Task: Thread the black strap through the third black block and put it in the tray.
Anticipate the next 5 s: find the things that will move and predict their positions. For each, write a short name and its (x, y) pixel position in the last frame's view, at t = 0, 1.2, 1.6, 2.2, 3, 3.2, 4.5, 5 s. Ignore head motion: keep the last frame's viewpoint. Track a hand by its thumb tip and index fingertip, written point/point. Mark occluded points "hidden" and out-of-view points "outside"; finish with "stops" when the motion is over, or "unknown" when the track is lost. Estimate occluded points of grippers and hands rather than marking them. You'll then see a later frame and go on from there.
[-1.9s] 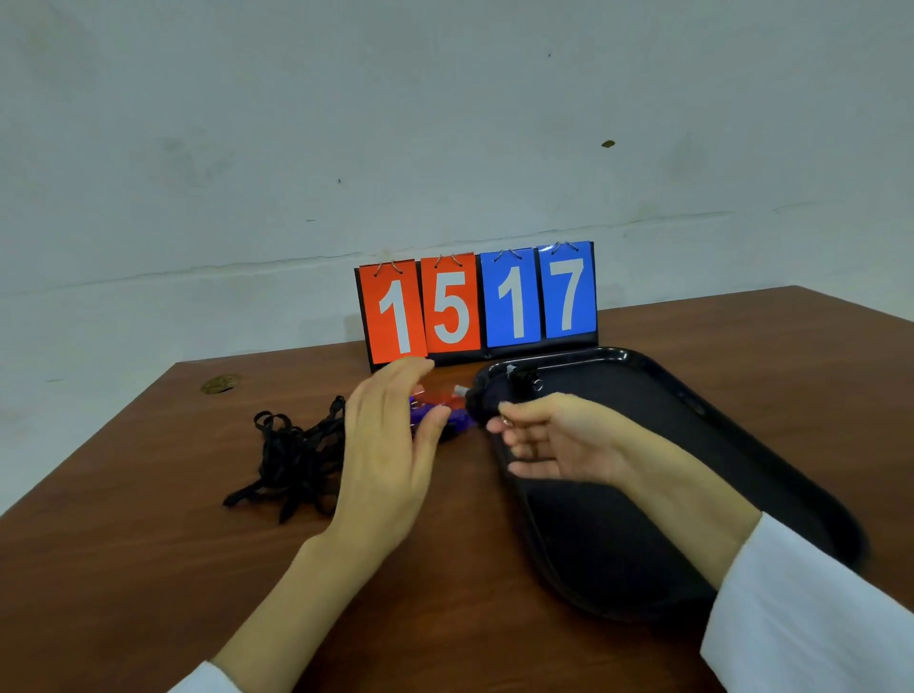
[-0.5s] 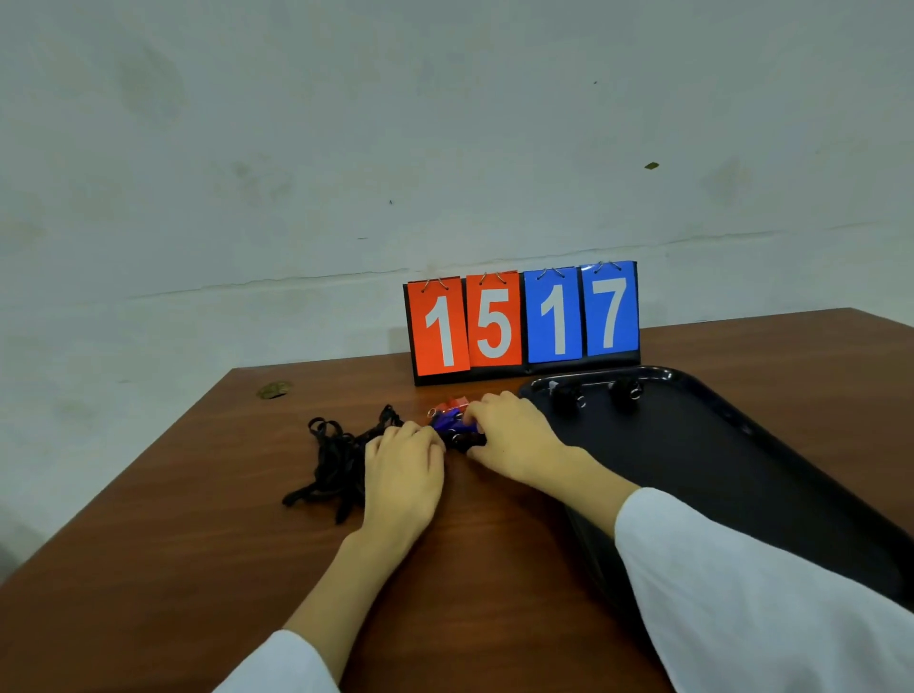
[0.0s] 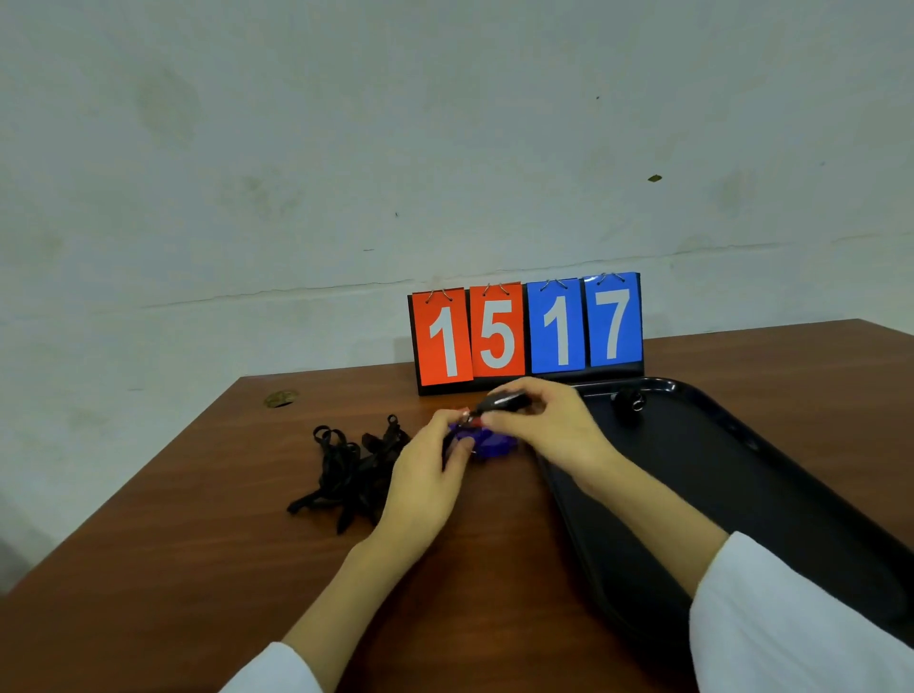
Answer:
black whistle with black strap: (501, 404) (538, 364) (555, 357) (539, 412) (527, 402) (535, 409) (538, 421) (499, 477)
left hand: (468, 433)/(473, 410) (439, 456)/(476, 399) (534, 410)/(554, 422) (494, 445)/(498, 445) (520, 439)/(529, 452) (540, 458)/(537, 466) (549, 470)/(545, 469) (498, 430)/(499, 442)
right hand: (485, 413)/(484, 391) (535, 391)/(523, 385) (552, 381)/(538, 382) (563, 423)/(549, 419) (551, 417)/(540, 420) (559, 418)/(553, 424) (556, 425)/(553, 430) (527, 470)/(512, 470)

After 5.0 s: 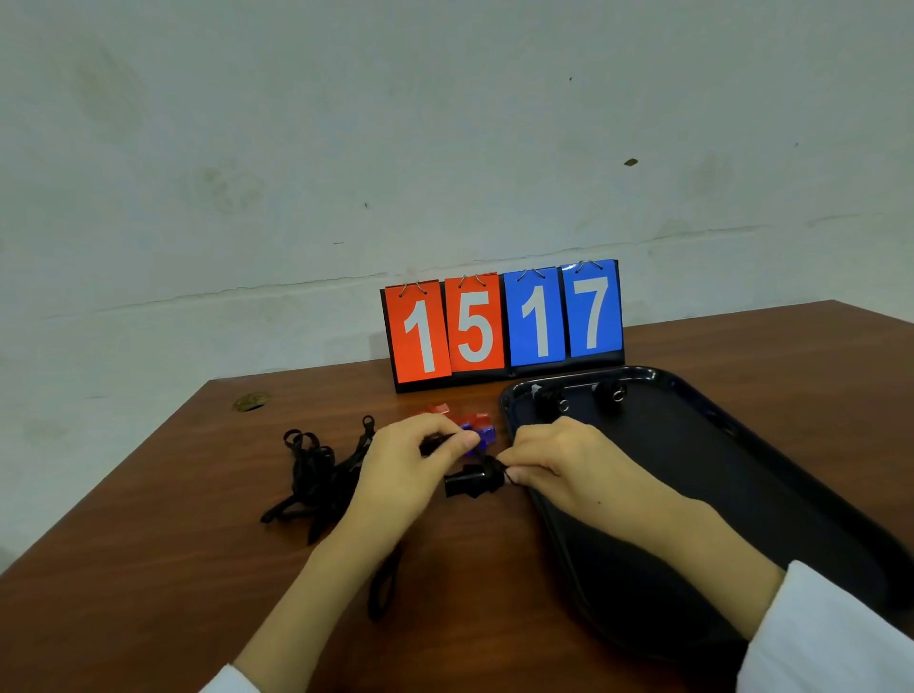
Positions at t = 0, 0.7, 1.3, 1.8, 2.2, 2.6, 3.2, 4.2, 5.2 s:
black whistle with black strap: (476, 479) (501, 434) (477, 492) (502, 417) (506, 458) (466, 497) (490, 412) (495, 419) (493, 434)
left hand: (473, 429)/(475, 441) (506, 456)/(503, 452) (496, 456)/(487, 460) (483, 444)/(498, 452) (521, 470)/(500, 489) (486, 445)/(472, 473) (472, 430)/(474, 412) (481, 434)/(483, 412) (484, 449)/(482, 426)
right hand: (504, 470)/(489, 470) (524, 435)/(523, 442) (500, 480)/(491, 481) (525, 428)/(512, 441) (524, 474)/(530, 478) (491, 485)/(480, 485) (506, 440)/(488, 458) (500, 449)/(481, 456) (503, 461)/(486, 470)

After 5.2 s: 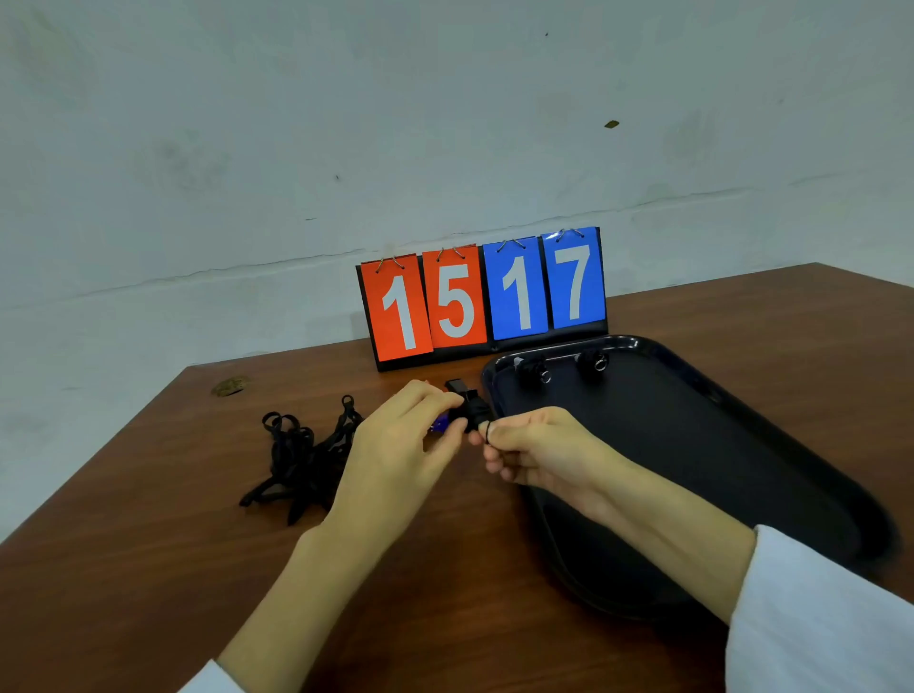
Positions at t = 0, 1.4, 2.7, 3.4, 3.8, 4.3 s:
black whistle with black strap: (470, 407) (468, 405) (638, 344) (645, 344) (642, 351) (637, 361)
blue whistle with black strap: (459, 408) (459, 408) (459, 408) (459, 408) (459, 408) (441, 417)
left hand: (461, 423)/(459, 400) (457, 434)/(431, 406) (597, 365)/(581, 342) (602, 366)/(581, 324) (435, 359)/(440, 347) (420, 418)/(429, 397)
right hand: (481, 434)/(464, 443) (481, 415)/(482, 427) (632, 348)/(643, 364) (629, 347)/(650, 369) (611, 333)/(623, 341) (451, 408)/(452, 394)

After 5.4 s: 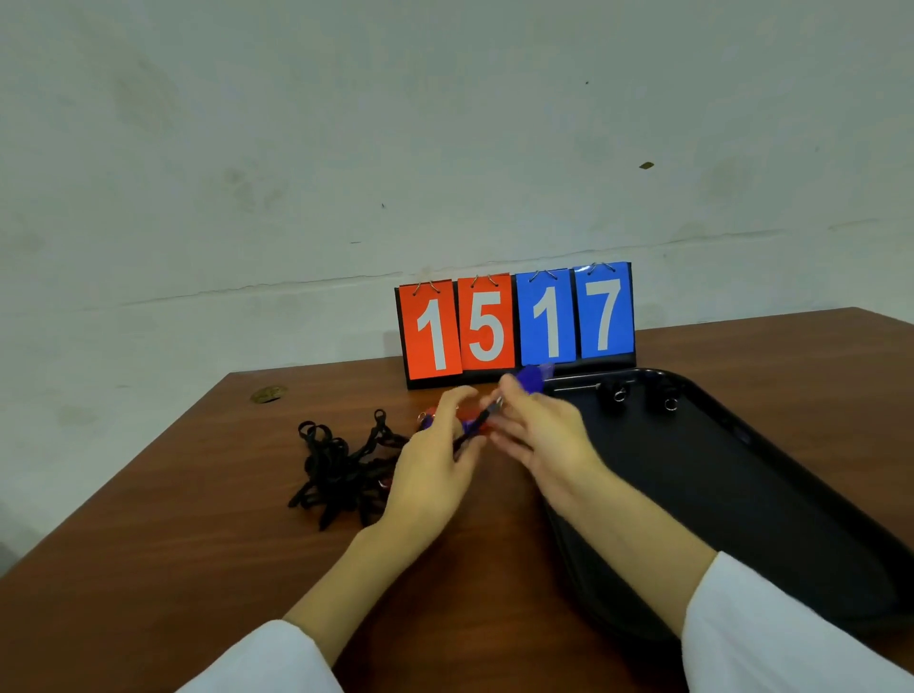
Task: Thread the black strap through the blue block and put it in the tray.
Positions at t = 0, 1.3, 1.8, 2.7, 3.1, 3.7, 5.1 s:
blue whistle with black strap: (530, 380) (523, 382) (576, 369) (480, 440) (515, 413) (482, 490) (487, 454)
left hand: (483, 435)/(480, 390) (485, 403)/(495, 385) (493, 433)/(494, 444) (468, 429)/(487, 427) (518, 455)/(520, 449) (510, 450)/(487, 447) (483, 406)/(481, 448)
right hand: (500, 384)/(489, 390) (518, 404)/(502, 386) (572, 373)/(557, 377) (497, 454)/(492, 431) (519, 430)/(532, 410) (500, 504)/(498, 478) (503, 472)/(500, 449)

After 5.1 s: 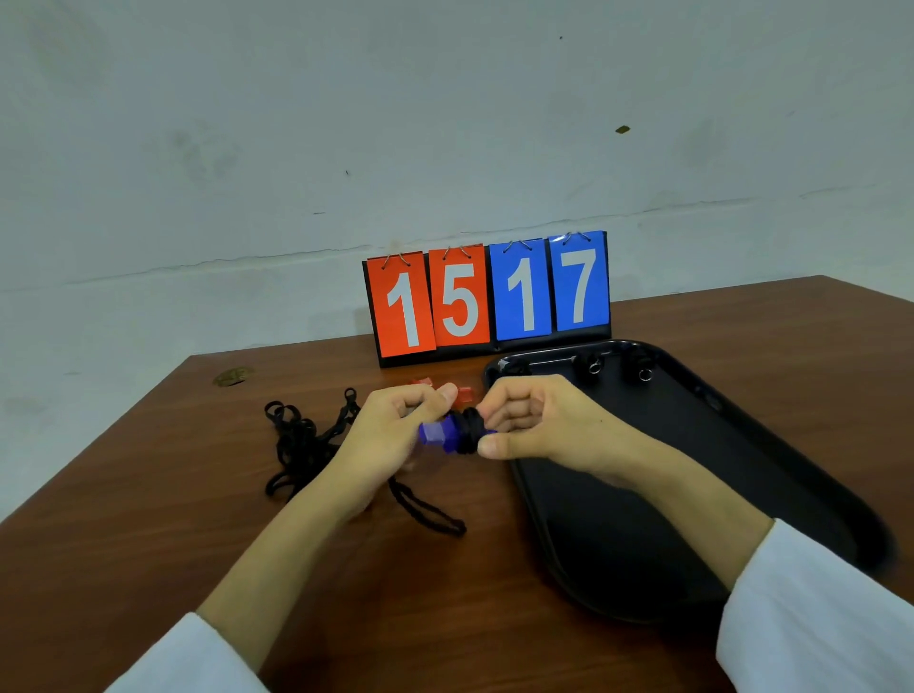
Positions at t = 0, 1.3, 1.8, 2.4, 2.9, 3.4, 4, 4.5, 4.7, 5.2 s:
blue whistle with black strap: (456, 432) (442, 436) (492, 390) (473, 428) (480, 398) (481, 404) (479, 414) (481, 419) (489, 426) (478, 437)
left hand: (454, 382)/(453, 425) (449, 385)/(443, 436) (487, 413)/(471, 434) (471, 413)/(469, 401) (469, 402)/(468, 385) (478, 407)/(472, 382) (460, 402)/(441, 376) (474, 419)/(481, 387) (475, 417)/(493, 404) (467, 411)/(480, 414)
right hand: (475, 449)/(471, 426) (465, 452)/(462, 434) (500, 401)/(509, 387) (482, 440)/(485, 417) (481, 415)/(496, 395) (476, 422)/(490, 404) (477, 433)/(493, 411) (477, 433)/(493, 413) (478, 433)/(494, 416) (481, 448)/(489, 428)

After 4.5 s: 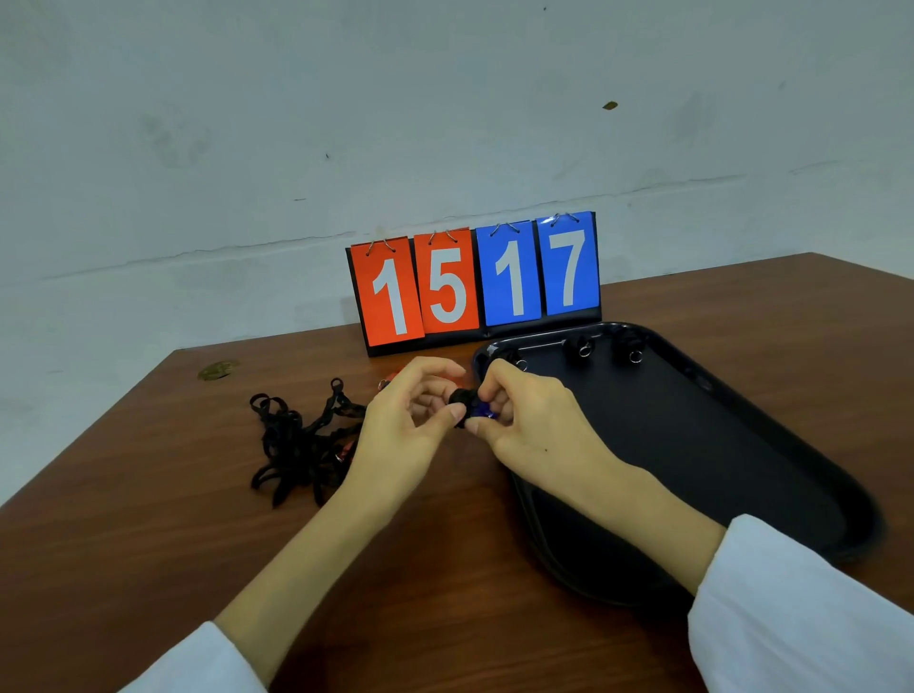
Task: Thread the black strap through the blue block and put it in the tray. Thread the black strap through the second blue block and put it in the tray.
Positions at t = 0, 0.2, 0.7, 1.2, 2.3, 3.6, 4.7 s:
blue whistle with black strap: (468, 406) (476, 413) (465, 424) (557, 380) hidden (538, 406) (538, 406)
blue whistle with black strap: hidden hidden hidden (417, 398) (424, 392) (538, 340) (554, 327)
left hand: (461, 405)/(467, 373) (462, 404)/(479, 390) (454, 398)/(466, 400) (395, 385)/(394, 358) (427, 396)/(414, 384) (355, 396)/(353, 355) (427, 374)/(414, 424)
right hand: (464, 420)/(480, 399) (466, 420)/(482, 403) (469, 435)/(476, 414) (549, 380)/(569, 375) (504, 362)/(528, 388) (537, 314)/(520, 352) (547, 330)/(526, 322)

